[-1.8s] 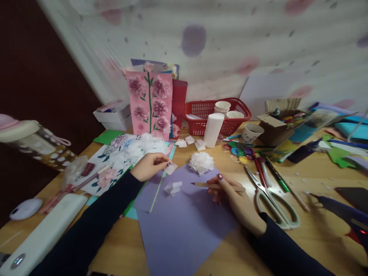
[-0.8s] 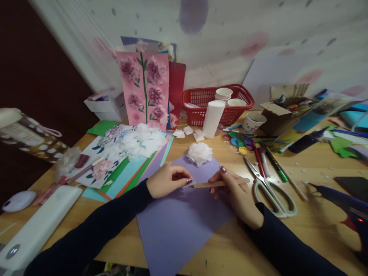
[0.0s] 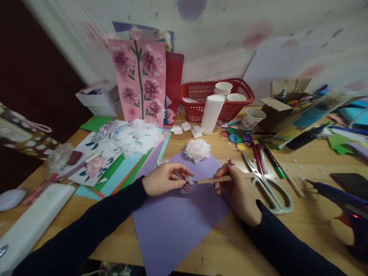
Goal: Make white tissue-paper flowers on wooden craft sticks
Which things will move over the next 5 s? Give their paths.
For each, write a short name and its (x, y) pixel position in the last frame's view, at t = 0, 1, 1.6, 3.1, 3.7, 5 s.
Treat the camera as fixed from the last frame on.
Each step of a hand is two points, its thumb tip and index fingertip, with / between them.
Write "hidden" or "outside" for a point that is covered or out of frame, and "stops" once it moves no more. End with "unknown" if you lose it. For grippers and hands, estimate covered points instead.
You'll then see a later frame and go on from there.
pointed wooden stick: (217, 179) (218, 167) (217, 163) (211, 168) (219, 170) (211, 172)
small white tissue square: (186, 185) (183, 162) (193, 155) hidden hidden hidden
small white tissue square: hidden hidden hidden hidden (163, 165) (186, 164)
left hand: (189, 186)/(191, 177) (184, 164)/(184, 160) (192, 158)/(197, 152) (186, 163)/(189, 149) (163, 162)/(159, 161) (186, 168)/(187, 155)
right hand: (228, 160)/(217, 177) (224, 156)/(215, 166) (224, 154)/(214, 162) (218, 160)/(208, 168) (228, 160)/(216, 169) (217, 161)/(206, 170)

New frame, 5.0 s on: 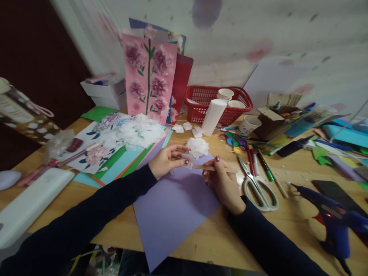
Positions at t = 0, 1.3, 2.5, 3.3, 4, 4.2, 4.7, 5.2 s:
pointed wooden stick: (210, 168) (217, 165) (214, 159) (210, 165) (203, 162) (208, 165) (218, 166) (213, 169)
small white tissue square: hidden hidden hidden hidden (172, 172) (172, 172) (170, 168) (186, 166)
left hand: (187, 163)/(188, 151) (186, 164)/(188, 151) (185, 158)/(191, 158) (190, 156)/(195, 150) (191, 164)/(189, 138) (191, 164)/(186, 136) (175, 163)/(177, 157) (189, 163)/(188, 154)
right hand: (217, 158)/(205, 166) (230, 153)/(218, 163) (224, 150)/(213, 158) (214, 157)/(207, 165) (203, 159)/(202, 169) (210, 158)/(205, 167) (226, 157)/(214, 166) (220, 158)/(209, 168)

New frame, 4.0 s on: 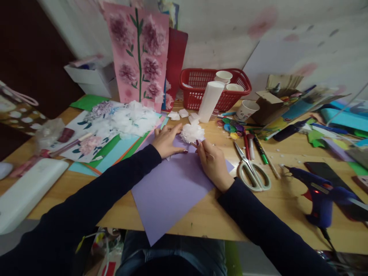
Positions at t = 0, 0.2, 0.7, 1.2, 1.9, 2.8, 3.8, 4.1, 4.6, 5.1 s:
pointed wooden stick: (198, 147) (204, 151) (213, 151) (209, 153) (209, 151) (211, 151) (213, 143) (212, 142) (223, 143) (215, 143)
small white tissue square: (168, 158) (168, 158) (167, 155) (182, 152) (185, 147) (184, 150) (191, 143) (192, 140) (195, 140) hidden
left hand: (187, 151)/(185, 125) (187, 151)/(182, 123) (171, 150)/(173, 144) (184, 148)/(183, 140) (186, 147)/(185, 136) (187, 152)/(186, 136) (188, 149)/(186, 133) (191, 145)/(193, 128) (192, 141)/(195, 127) (191, 140)/(196, 129)
right hand: (198, 145)/(198, 154) (205, 143)/(200, 152) (221, 141)/(210, 151) (216, 142)/(204, 153) (218, 140)/(206, 150) (220, 139)/(209, 150) (221, 132)/(209, 142) (217, 132)/(209, 142) (233, 132)/(220, 142) (214, 135)/(208, 144)

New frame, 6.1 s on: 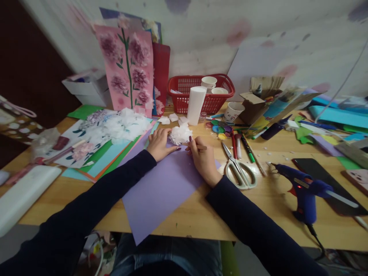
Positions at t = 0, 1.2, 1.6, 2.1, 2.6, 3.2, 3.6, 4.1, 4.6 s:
pointed wooden stick: (197, 148) (202, 144) (206, 139) (214, 138) (219, 142) (222, 141) (198, 149) (195, 153) (191, 155)
white tissue-paper flower: (181, 135) (180, 134) (181, 135) (189, 138) stops
small white tissue square: hidden hidden hidden hidden hidden (141, 119) (170, 141) (178, 154) (176, 159)
left hand: (179, 147)/(173, 129) (178, 151)/(173, 125) (179, 151)/(174, 126) (181, 154)/(184, 127) (134, 115)/(134, 115) (148, 119)/(147, 120) (171, 143)/(170, 134) (177, 152)/(176, 144) (179, 159)/(179, 152)
right hand: (191, 139)/(191, 149) (207, 133)/(199, 143) (201, 132)/(197, 141) (219, 128)/(211, 138) (224, 134)/(217, 140) (228, 133)/(223, 140) (207, 138)/(199, 149) (200, 139)/(194, 151) (198, 140)/(191, 153)

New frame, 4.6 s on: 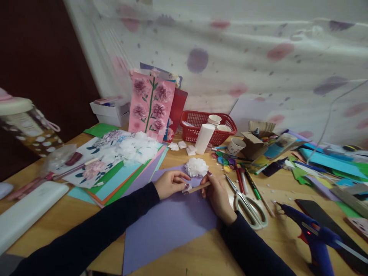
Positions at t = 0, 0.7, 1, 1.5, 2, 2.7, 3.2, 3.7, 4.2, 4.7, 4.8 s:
pointed wooden stick: (201, 186) (204, 184) (205, 183) (207, 182) (207, 184) (208, 182) (215, 176) (215, 176) (216, 176) (220, 173) (218, 173)
left hand: (190, 189)/(189, 181) (192, 189)/(187, 176) (191, 188)/(188, 176) (192, 194)/(189, 176) (192, 193)/(190, 175) (192, 185)/(188, 171) (189, 188)/(185, 170) (200, 177)/(203, 163) (198, 174)/(203, 163) (194, 187)/(193, 154) (192, 188)/(191, 155)
right hand: (209, 172)/(202, 184) (211, 171)/(204, 182) (211, 171)/(205, 182) (216, 170)/(210, 180) (214, 171)/(207, 182) (215, 171)/(208, 180) (225, 166)/(213, 175) (226, 167)/(216, 173) (224, 167)/(213, 174) stops

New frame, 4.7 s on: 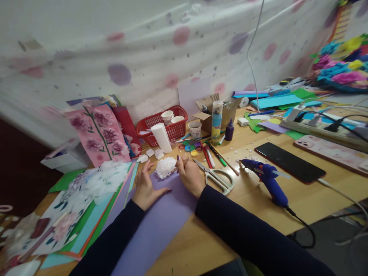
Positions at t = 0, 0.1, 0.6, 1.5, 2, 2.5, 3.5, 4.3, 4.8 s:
pointed wooden stick: (179, 163) (178, 165) (176, 168) (191, 156) (188, 159) (188, 158) (183, 162) (182, 164) (179, 166)
purple paper sheet: (155, 222) (155, 223) (154, 227) (151, 225) (156, 210) (144, 204) (140, 207) stops
left hand: (168, 187)/(150, 160) (168, 188)/(150, 161) (169, 190)/(152, 163) (169, 216)/(153, 174) (157, 245)/(155, 206) (171, 251)/(165, 213) (111, 179)/(113, 175) (110, 178)/(111, 179) (123, 177)/(123, 170)
right hand: (178, 157)/(176, 168) (178, 158)/(176, 168) (175, 160)/(175, 169) (192, 146)/(189, 155) (189, 150)/(187, 157) (188, 150)/(186, 157) (181, 154)/(181, 162) (178, 156)/(180, 164) (176, 156)/(177, 166)

